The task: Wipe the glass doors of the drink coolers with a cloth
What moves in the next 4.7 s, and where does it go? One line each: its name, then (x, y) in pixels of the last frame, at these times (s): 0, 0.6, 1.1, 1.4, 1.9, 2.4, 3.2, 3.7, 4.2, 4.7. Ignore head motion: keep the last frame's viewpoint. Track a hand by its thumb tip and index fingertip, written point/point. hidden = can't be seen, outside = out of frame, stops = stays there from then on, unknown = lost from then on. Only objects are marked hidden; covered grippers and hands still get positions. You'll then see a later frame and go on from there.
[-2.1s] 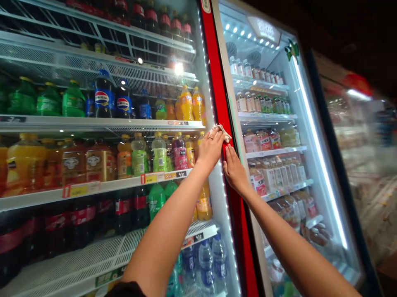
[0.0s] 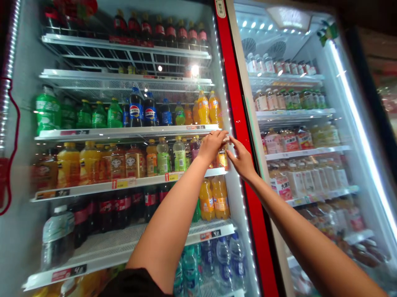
small white cloth: (225, 138) (226, 137) (222, 142) (222, 140) (218, 137) (213, 141) (210, 140) (207, 139) (203, 140) (195, 141)
left hand: (223, 141)/(226, 133) (213, 144)/(218, 132) (202, 159)/(209, 145) (201, 161)/(207, 147) (189, 169)/(195, 151) (187, 175)/(188, 157) stops
right hand: (227, 151)/(227, 135) (229, 144)/(226, 134) (224, 151)/(222, 136) (225, 148)/(220, 136) (226, 149)/(216, 135) (220, 151)/(209, 137) (215, 152)/(206, 137) (214, 150)/(204, 135) (209, 151)/(199, 136) (203, 151)/(191, 136)

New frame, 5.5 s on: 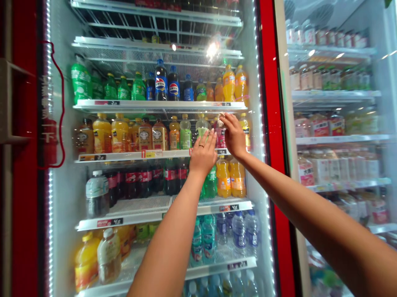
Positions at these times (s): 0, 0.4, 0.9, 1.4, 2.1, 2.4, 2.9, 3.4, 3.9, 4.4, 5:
small white cloth: (221, 120) (217, 121) (214, 124) (207, 124) (204, 116) (191, 123) (191, 120) (186, 120) (180, 119) (174, 117) (175, 118)
left hand: (213, 150)/(216, 134) (212, 151)/(216, 135) (176, 154)/(183, 136) (177, 157)/(184, 140) (177, 158)/(185, 141) (176, 158)/(184, 140) (176, 158)/(184, 141) (176, 159)/(184, 143) (175, 159)/(184, 142) (172, 165)/(182, 148) (169, 167)/(180, 150)
right hand: (227, 129)/(218, 113) (225, 130)/(213, 118) (223, 132)/(210, 122) (217, 133)/(202, 122) (211, 124)/(199, 111) (202, 130)/(187, 123) (202, 128)/(187, 119) (198, 130)/(182, 121) (190, 127)/(174, 118) (186, 127)/(169, 117) (184, 128)/(168, 118)

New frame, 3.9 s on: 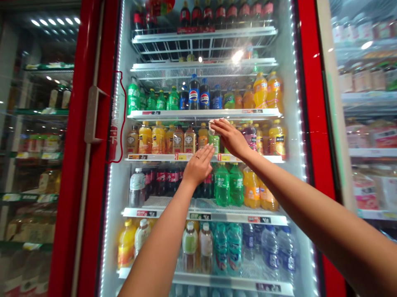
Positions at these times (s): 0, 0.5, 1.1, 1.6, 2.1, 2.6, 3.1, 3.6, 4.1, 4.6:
small white cloth: (212, 126) (207, 125) (208, 125) (208, 125) (209, 122) (204, 126) (193, 130) (195, 128) (189, 130) (184, 132)
left hand: (206, 163)/(216, 147) (203, 168)/(213, 153) (201, 169)/(212, 155) (183, 166)/(191, 151) (183, 169)/(188, 154) (183, 171)/(190, 154) (182, 170)/(189, 155) (179, 170)/(188, 155) (168, 174)/(178, 160) (161, 166)/(162, 150)
right hand: (222, 134)/(207, 125) (217, 133)/(203, 124) (216, 134)/(202, 125) (216, 133)/(202, 124) (217, 131)/(203, 120) (212, 134)/(199, 121) (202, 137)/(188, 131) (204, 137)/(189, 129) (198, 139)/(184, 131) (193, 141)/(180, 132)

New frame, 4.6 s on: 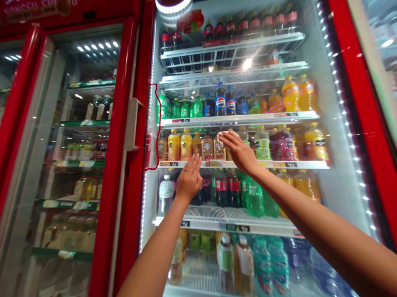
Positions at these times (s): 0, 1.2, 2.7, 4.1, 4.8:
small white cloth: (220, 138) (207, 135) (187, 136) (182, 135) (169, 131)
left hand: (196, 173)/(202, 157) (196, 174)/(201, 158) (167, 171)/(172, 154) (165, 182)/(167, 167) (158, 177)/(155, 161)
right hand: (230, 146)/(216, 137) (219, 145)/(203, 135) (196, 144)/(181, 134) (193, 143)/(177, 134) (180, 139)/(165, 132)

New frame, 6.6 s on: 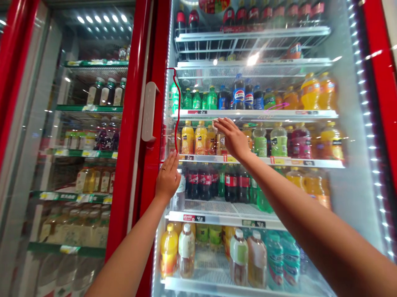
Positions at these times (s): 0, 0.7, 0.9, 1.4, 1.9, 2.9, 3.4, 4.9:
small white cloth: (216, 125) (203, 129) (209, 128) (200, 131) (191, 130) (170, 130) (164, 132) (154, 142)
left hand: (174, 171)/(178, 153) (175, 171)/(178, 153) (175, 171)/(178, 153) (174, 171)/(177, 154) (175, 172)/(178, 153) (175, 172)/(180, 155) (176, 173)/(180, 155) (146, 157)/(143, 137)
right hand: (226, 134)/(210, 124) (214, 137)/(197, 127) (220, 136)/(204, 126) (209, 136)/(195, 131) (203, 138)/(186, 132) (181, 136)/(164, 134) (176, 140)/(159, 136) (161, 148)/(152, 137)

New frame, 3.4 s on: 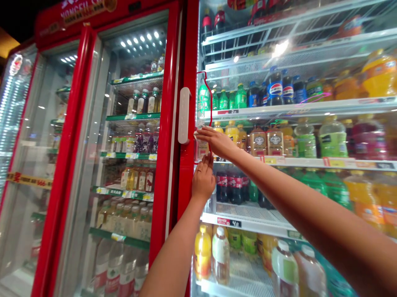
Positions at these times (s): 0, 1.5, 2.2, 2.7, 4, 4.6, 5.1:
small white cloth: (197, 134) (189, 143) (202, 147) (207, 142) (208, 145) (209, 144) (213, 146)
left hand: (209, 174)/(213, 155) (183, 158)/(182, 138) (200, 157)/(204, 145) (199, 151)/(209, 131) (208, 153)/(212, 137) (204, 150)/(211, 133) (208, 155)/(220, 137)
right hand: (209, 141)/(192, 137) (195, 149)/(186, 139) (211, 161)/(203, 145) (256, 163)/(254, 144) (258, 167)/(258, 148) stops

